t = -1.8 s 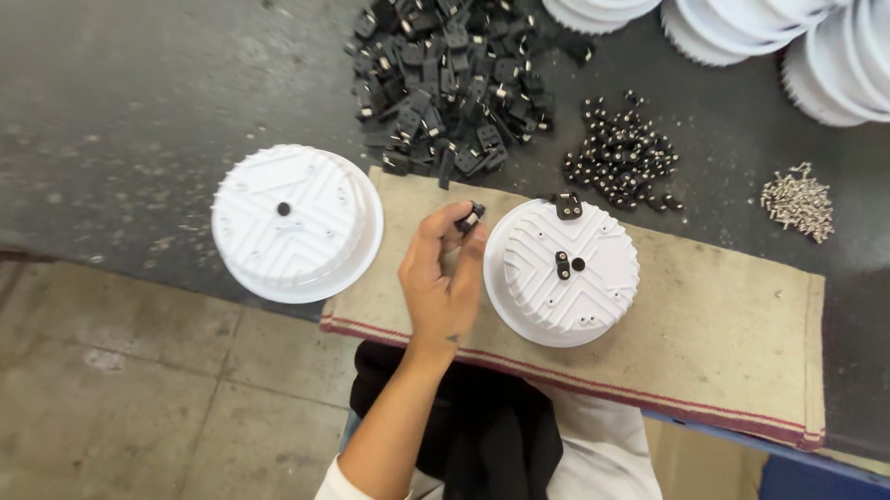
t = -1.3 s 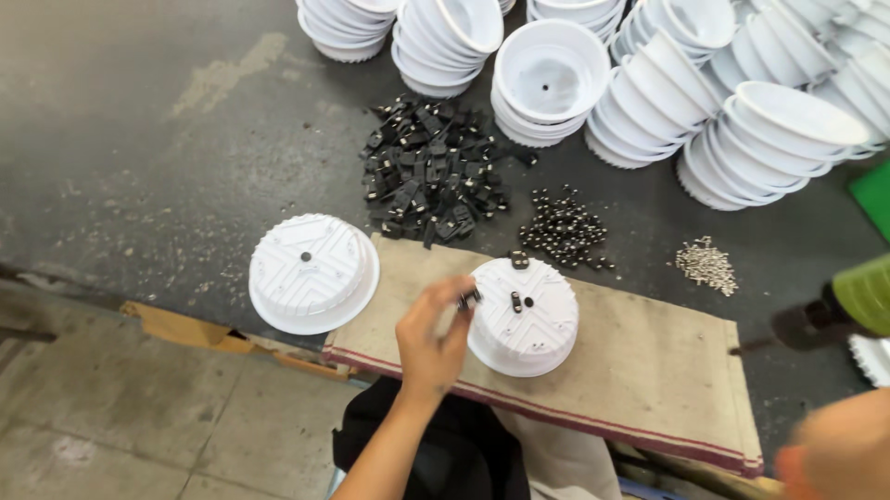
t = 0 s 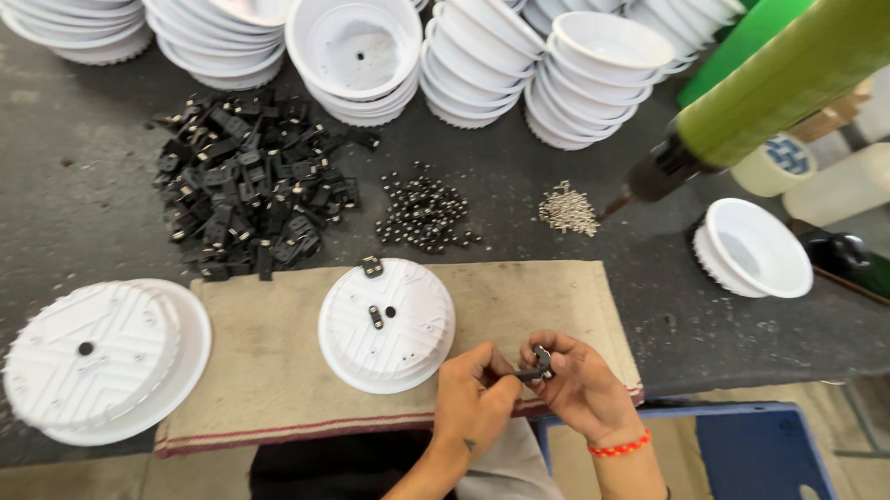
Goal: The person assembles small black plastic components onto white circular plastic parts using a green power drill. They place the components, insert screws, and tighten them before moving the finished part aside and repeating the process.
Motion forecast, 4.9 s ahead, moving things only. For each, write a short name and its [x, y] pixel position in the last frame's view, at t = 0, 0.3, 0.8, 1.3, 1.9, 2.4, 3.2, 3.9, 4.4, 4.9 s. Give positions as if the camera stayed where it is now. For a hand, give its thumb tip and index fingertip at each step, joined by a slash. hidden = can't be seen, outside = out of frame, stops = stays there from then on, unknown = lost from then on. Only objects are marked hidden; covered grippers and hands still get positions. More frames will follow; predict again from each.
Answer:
black plastic spring clip: [537, 365] [533, 328] [549, 311] [532, 313] [528, 330] [527, 329] [526, 332] [515, 323] stops
left hand: [510, 378]/[507, 384] [549, 346]/[537, 336] [536, 330]/[534, 303] [530, 319]/[532, 303] [531, 316]/[536, 307] [523, 308]/[527, 313] [522, 308]/[526, 311] [515, 303]/[517, 309] stops
right hand: [559, 357]/[535, 343] [555, 327]/[547, 312] [555, 310]/[551, 300] [549, 328]/[546, 324] [537, 351]/[537, 328] [534, 353]/[534, 331] [530, 365]/[533, 345] [524, 342]/[532, 324] [532, 342]/[538, 333] [535, 338]/[541, 331]

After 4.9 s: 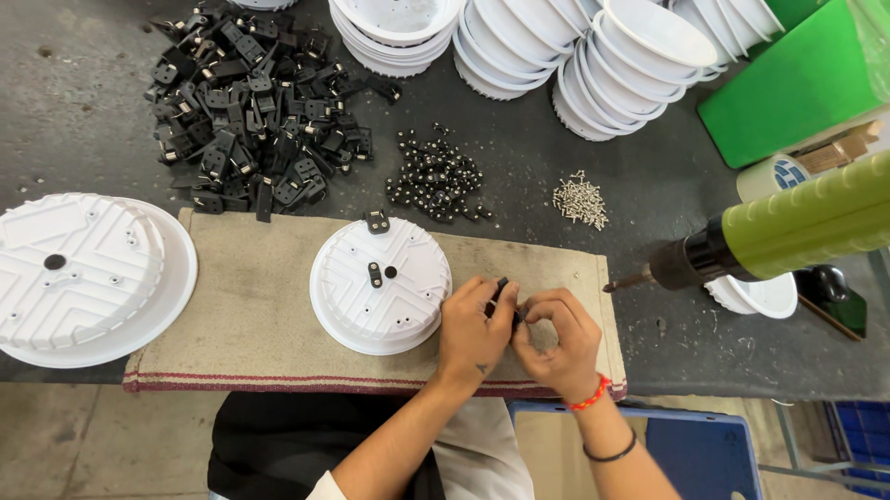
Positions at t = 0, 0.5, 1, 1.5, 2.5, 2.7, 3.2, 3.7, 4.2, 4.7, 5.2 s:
black plastic spring clip: [508, 304] [518, 313] [515, 322] [514, 305] [514, 303] [518, 306] [517, 306] [514, 305] [466, 388] [430, 416] [418, 466]
left hand: [514, 287]/[513, 292] [526, 301]/[529, 294] [522, 293]/[521, 294] [517, 283]/[516, 282] [523, 287]/[517, 291] [525, 289]/[518, 297] [523, 287]/[516, 295] [526, 289]/[520, 286] [456, 371]/[471, 373] [427, 418]/[432, 398] [397, 477]/[403, 462]
right hand: [524, 323]/[533, 317] [520, 346]/[530, 329] [519, 350]/[522, 326] [520, 331]/[528, 302] [536, 324]/[534, 311] [538, 327]/[535, 314] [536, 335]/[537, 325] [581, 299]/[587, 288] [461, 417]/[469, 382] [438, 429]/[430, 393] [433, 491]/[427, 463]

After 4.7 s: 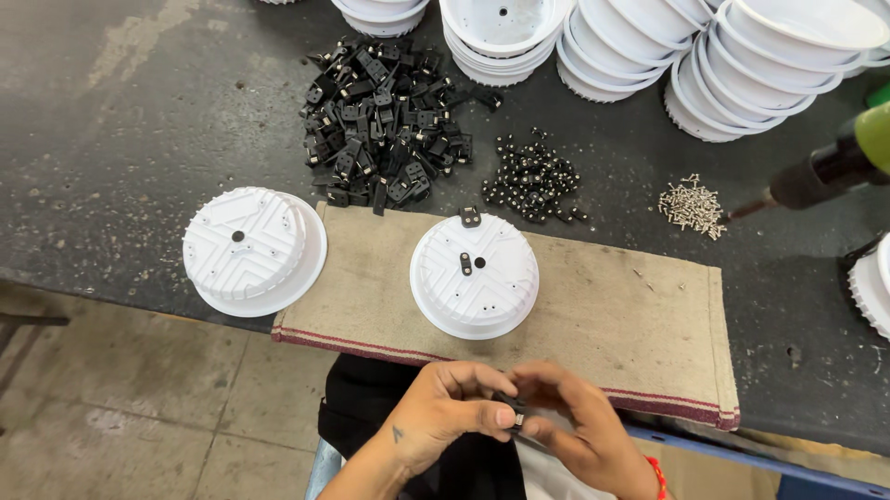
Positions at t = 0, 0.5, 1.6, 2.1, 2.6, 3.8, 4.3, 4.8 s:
black plastic spring clip: [510, 411] [496, 457] [488, 318] [490, 330] [489, 330] [506, 328] stops
left hand: [508, 411]/[514, 395] [475, 462]/[482, 450] [494, 333]/[490, 298] [499, 349]/[483, 315] [497, 348]/[481, 314] [515, 346]/[498, 313] stops
right hand: [518, 425]/[512, 389] [508, 484]/[505, 456] [478, 362]/[501, 355] [485, 397]/[502, 381] [712, 258]/[708, 248] [526, 329]/[523, 311] [542, 333]/[519, 308] [714, 223]/[710, 217]

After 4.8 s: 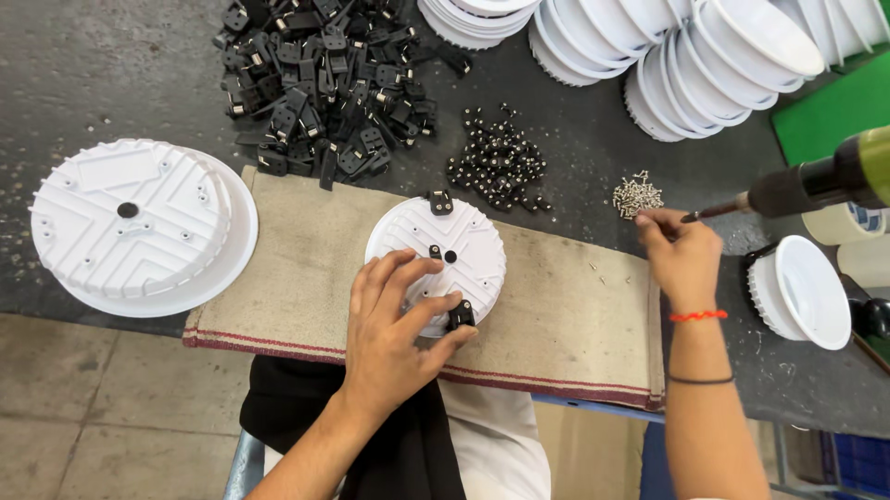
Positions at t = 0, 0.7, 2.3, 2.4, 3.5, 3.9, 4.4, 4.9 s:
black plastic spring clip: [460, 315] [465, 313] [461, 309] [459, 309] [442, 308] [455, 309] [465, 306] [469, 307]
green power drill: [834, 178] [834, 178] [834, 178] [834, 178] [870, 222] [778, 225] [698, 229] [690, 214]
left hand: [472, 335]/[453, 300] [474, 332]/[455, 302] [470, 328]/[453, 296] [466, 328]/[450, 295] [448, 325]/[434, 293] [463, 324]/[446, 294] [474, 326]/[456, 293] [480, 325]/[461, 295]

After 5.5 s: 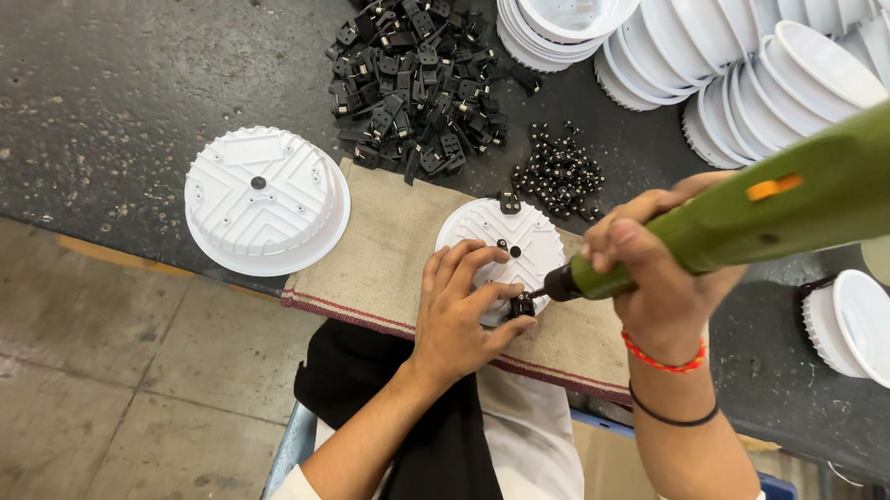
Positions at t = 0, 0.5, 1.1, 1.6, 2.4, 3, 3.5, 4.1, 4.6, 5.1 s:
green power drill: [744, 215] [750, 248] [735, 250] [751, 244] [745, 251] [746, 261] [751, 257] [748, 267] [741, 272] [733, 305]
right hand: [628, 225]/[679, 208] [664, 228]/[712, 218] [608, 246]/[659, 231] [659, 227]/[712, 214] [647, 252]/[695, 225] [666, 248]/[715, 217] [679, 235]/[719, 221] [694, 241]/[735, 229] [693, 242]/[735, 231] [710, 271]/[762, 254]

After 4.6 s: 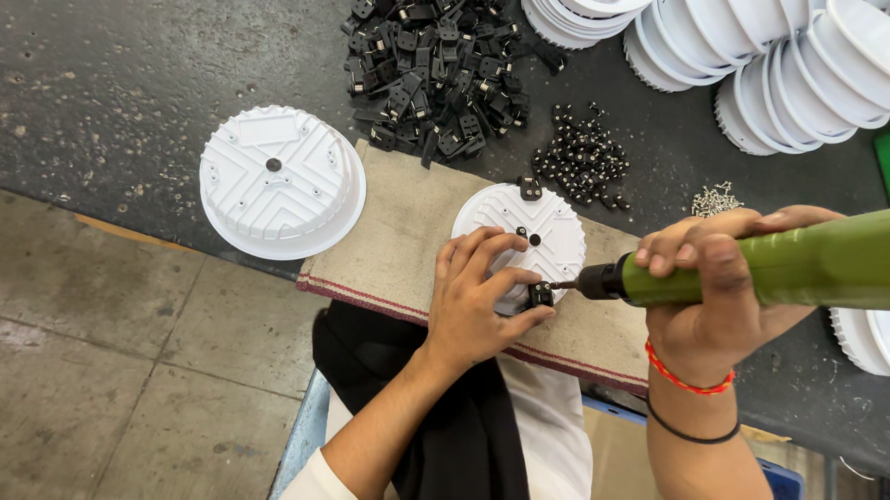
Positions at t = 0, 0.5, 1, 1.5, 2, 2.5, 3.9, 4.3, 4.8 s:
green power drill: [772, 267] [757, 297] [759, 284] [747, 273] [754, 285] [783, 265] [766, 218] [750, 241] [750, 218]
left hand: [548, 315]/[532, 282] [550, 321]/[535, 287] [552, 319]/[537, 287] [554, 325]/[539, 293] [549, 321]/[535, 289] [533, 331]/[508, 295] [548, 296]/[497, 203] [545, 302]/[510, 209] [551, 306]/[515, 215]
right hand: [724, 235]/[770, 224] [740, 265]/[797, 249] [728, 258]/[782, 246] [703, 264]/[760, 229] [673, 262]/[740, 236] [780, 244]/[837, 218] [678, 196]/[706, 190] [648, 222]/[703, 204] [633, 262]/[666, 215]

